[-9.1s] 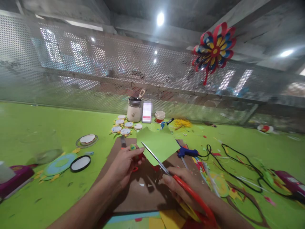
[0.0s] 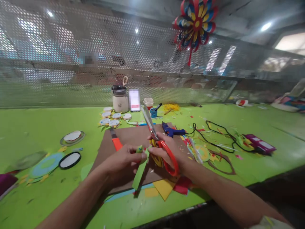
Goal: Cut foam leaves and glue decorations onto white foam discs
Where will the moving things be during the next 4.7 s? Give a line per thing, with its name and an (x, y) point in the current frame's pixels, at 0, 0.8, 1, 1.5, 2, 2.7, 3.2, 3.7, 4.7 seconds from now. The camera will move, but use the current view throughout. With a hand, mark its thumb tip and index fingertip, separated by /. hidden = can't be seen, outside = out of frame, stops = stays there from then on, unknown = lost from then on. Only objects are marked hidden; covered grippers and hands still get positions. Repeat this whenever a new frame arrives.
scissors with red and yellow handles: (159, 144) (160, 143) (157, 146) (158, 147) (152, 158) (148, 165) (149, 164) stops
narrow green foam strip: (141, 170) (139, 142) (138, 142) (139, 140) (117, 128) (115, 127) stops
small red and green foam decoration: (140, 150) (123, 138) (122, 137) (126, 140) (100, 130) (97, 132) (99, 133) (98, 133) (99, 130)
left hand: (149, 156)/(146, 158) (134, 138)/(131, 140) (133, 137)/(131, 141) (139, 140)/(137, 144) (115, 127)/(113, 128) (115, 127)/(111, 129) (115, 127)/(112, 129) (115, 128)/(112, 131) (117, 128)/(114, 132)
right hand: (149, 151)/(149, 140) (150, 147)/(151, 138) (147, 152)/(148, 141) (146, 151)/(147, 140) (140, 159)/(139, 155) (137, 168)/(137, 163) (139, 165)/(141, 163) (139, 163)/(142, 169) (148, 167)/(148, 174)

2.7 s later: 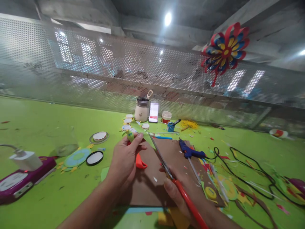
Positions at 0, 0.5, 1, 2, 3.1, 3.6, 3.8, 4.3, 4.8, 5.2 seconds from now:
scissors with red and yellow handles: (175, 181) (174, 180) (176, 181) (178, 181) (178, 181) (179, 182) (179, 182) (178, 183) (190, 169) (188, 159)
narrow green foam strip: (144, 135) (145, 136) (144, 136) (144, 137) (145, 139) (145, 139) (145, 139) (141, 135) (154, 142) (165, 148)
small red and green foam decoration: (131, 136) (131, 137) (130, 137) (132, 135) (133, 135) (133, 135) (133, 135) (130, 135) (134, 134) (155, 150)
left hand: (146, 135)/(141, 135) (145, 135)/(141, 135) (144, 136)/(141, 137) (146, 136)/(143, 139) (148, 137)/(144, 140) (147, 137)/(144, 140) (147, 138)/(144, 139) (144, 137)/(141, 139) (148, 137)/(144, 141) (169, 157)/(167, 160)
right hand: (162, 182)/(159, 176) (164, 178)/(160, 177) (164, 177)/(162, 184) (175, 184)/(169, 192) (173, 182)/(167, 189) (172, 183)/(168, 190) (171, 185)/(167, 191) (168, 190)/(168, 191) (182, 171)/(175, 170) (176, 159)/(173, 149)

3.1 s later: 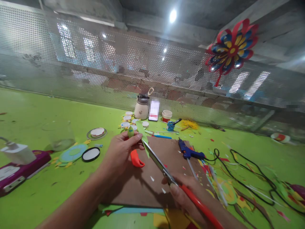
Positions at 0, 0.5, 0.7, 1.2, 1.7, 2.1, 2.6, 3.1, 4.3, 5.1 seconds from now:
scissors with red and yellow handles: (175, 183) (176, 184) (177, 184) (176, 185) (189, 171) (188, 160) (192, 153) (196, 157) (176, 176) (176, 182)
narrow green foam strip: (143, 137) (143, 137) (143, 138) (139, 133) (152, 141) (163, 148) (176, 162) (170, 156) (148, 140) (146, 139)
small red and green foam decoration: (131, 132) (131, 132) (131, 132) (128, 132) (131, 132) (153, 149) (165, 163) (150, 149) (131, 133) (130, 132)
left hand: (146, 135)/(142, 138) (145, 135)/(142, 138) (145, 136)/(142, 138) (142, 135)/(138, 137) (145, 135)/(141, 139) (168, 157)/(165, 160) (178, 173)/(174, 179) (163, 153)/(160, 156) (145, 136)/(143, 140) (144, 135)/(141, 138)
right hand: (170, 185)/(164, 191) (169, 185)/(165, 192) (168, 187)/(164, 192) (165, 192)/(164, 193) (180, 173)/(173, 170) (175, 160)/(172, 149) (178, 153)/(181, 137) (183, 156)/(183, 142) (167, 177)/(162, 169) (169, 186)/(159, 179)

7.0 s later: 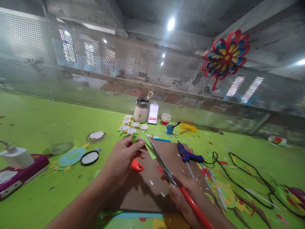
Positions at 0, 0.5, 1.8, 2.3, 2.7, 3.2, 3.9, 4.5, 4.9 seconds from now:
scissors with red and yellow handles: (176, 184) (175, 182) (175, 182) (175, 181) (175, 182) (176, 182) (176, 183) (176, 183) (181, 174)
narrow green foam strip: (149, 148) (155, 155) (156, 155) (155, 156) (155, 158) (156, 161) (156, 162) (156, 161) (155, 157)
small red and green foam decoration: (134, 139) (140, 144) stops
left hand: (148, 141)/(146, 144) (152, 146)/(149, 150) (153, 147)/(149, 152) (153, 147)/(149, 150) (153, 149)/(149, 152) (153, 151)/(151, 154) (154, 152)/(151, 155) (154, 151)/(150, 155) (155, 150)/(151, 152)
right hand: (167, 185)/(161, 184) (167, 184)/(161, 181) (168, 182)/(160, 183) (169, 182)/(161, 185) (167, 184)/(161, 182) (168, 185)/(160, 180) (167, 185)/(162, 183) (166, 185)/(161, 183) (171, 170)/(166, 172)

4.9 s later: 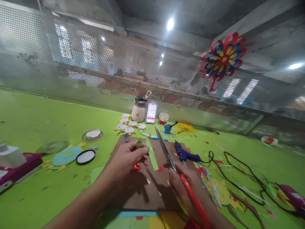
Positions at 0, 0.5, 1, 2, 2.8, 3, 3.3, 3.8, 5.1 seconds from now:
scissors with red and yellow handles: (177, 173) (183, 163) (181, 169) hidden (174, 178) stops
narrow green foam strip: (152, 156) (161, 161) (163, 177) (149, 148) (156, 155) (158, 155) (155, 168) (158, 161) (155, 157)
small red and green foam decoration: (139, 144) (148, 151) (149, 153) (140, 145) (148, 152) (149, 152) (146, 150) (152, 151) (152, 146)
left hand: (152, 149)/(148, 151) (162, 158)/(159, 162) (159, 158)/(159, 163) (151, 150)/(147, 150) (158, 159)/(156, 157) (156, 158)/(156, 155) (150, 153)/(150, 149) (156, 154)/(155, 142) (154, 151)/(155, 153)
right hand: (168, 169)/(163, 171) (168, 166)/(168, 152) (169, 178)/(164, 162) unknown

